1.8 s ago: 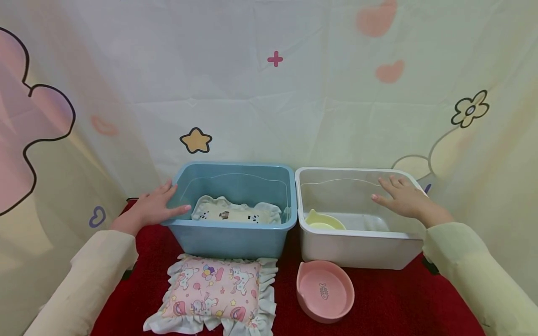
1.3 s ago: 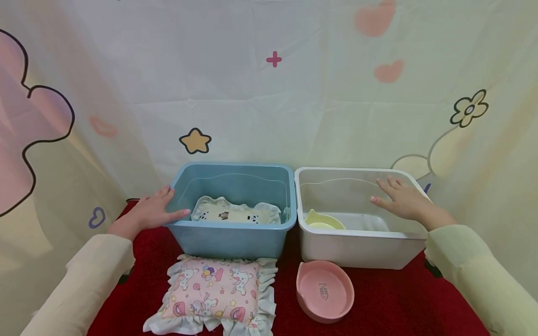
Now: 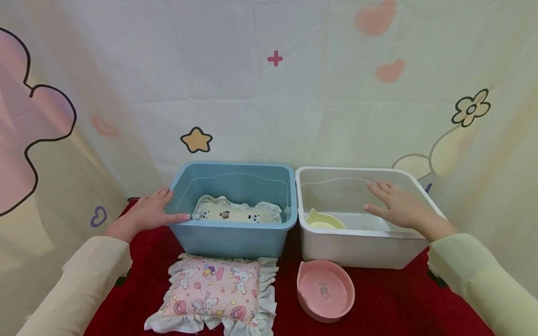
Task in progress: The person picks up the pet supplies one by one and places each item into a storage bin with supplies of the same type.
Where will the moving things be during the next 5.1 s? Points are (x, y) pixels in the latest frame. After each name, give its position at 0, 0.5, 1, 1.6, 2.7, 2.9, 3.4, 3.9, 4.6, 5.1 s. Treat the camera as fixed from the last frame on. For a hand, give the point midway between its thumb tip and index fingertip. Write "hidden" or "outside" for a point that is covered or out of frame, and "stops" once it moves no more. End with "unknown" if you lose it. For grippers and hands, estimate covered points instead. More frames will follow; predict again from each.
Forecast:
right hand: (362, 195) (359, 197) (356, 200) (356, 206) (349, 212) (347, 213) (343, 219) (338, 223) (336, 229) (333, 232)

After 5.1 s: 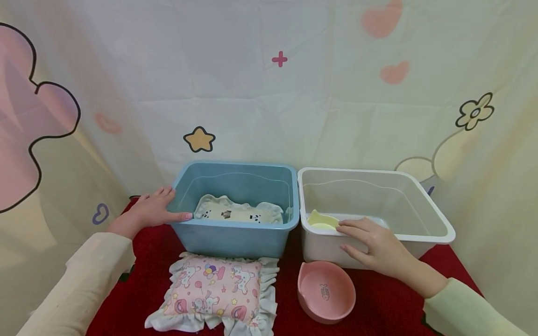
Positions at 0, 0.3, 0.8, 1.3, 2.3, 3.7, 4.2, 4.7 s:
right hand: (335, 234) (333, 237) (333, 243) (332, 248) (333, 260) (332, 272) (331, 277) (332, 279)

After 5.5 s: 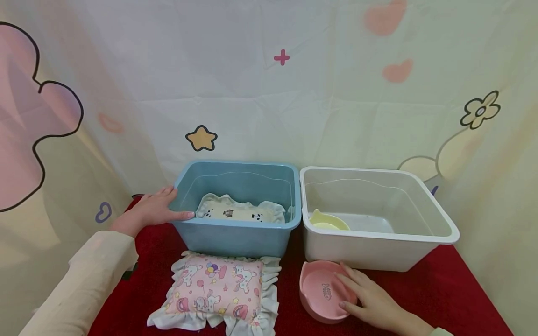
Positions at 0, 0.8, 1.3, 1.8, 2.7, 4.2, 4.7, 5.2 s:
right hand: (333, 280) (333, 280) (334, 279) (338, 278) (343, 273) stops

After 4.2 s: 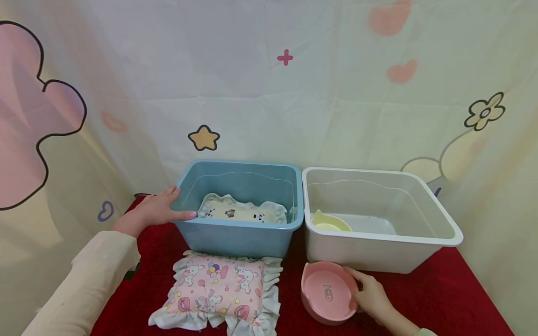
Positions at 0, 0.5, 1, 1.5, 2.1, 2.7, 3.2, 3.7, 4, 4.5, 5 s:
pink pet bowl with fishbone print: (330, 293) (330, 293) (330, 292) (332, 291) (333, 291) (336, 289) (337, 289) (338, 286) (339, 286) (342, 283) (342, 282)
right hand: (347, 275) (347, 275) (349, 274) (350, 272) (351, 271) (351, 268) (351, 266) (352, 262) (353, 261) (355, 257) (355, 254)

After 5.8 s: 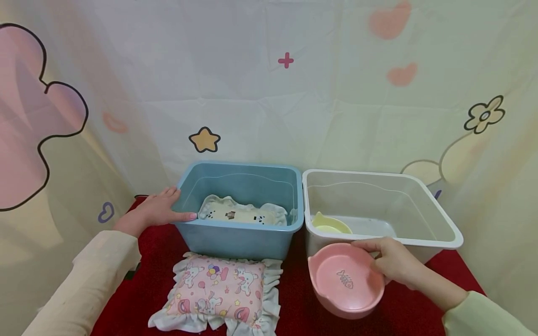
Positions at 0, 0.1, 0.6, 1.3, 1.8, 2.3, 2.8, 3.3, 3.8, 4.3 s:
pink pet bowl with fishbone print: (346, 279) (347, 278) (349, 275) (354, 268) (355, 262) (357, 255) (358, 247) (362, 233) (365, 225) (367, 218)
right hand: (358, 250) (358, 248) (357, 245) (361, 236) (364, 230) (365, 223) (369, 216) (371, 204) (375, 197) (378, 191)

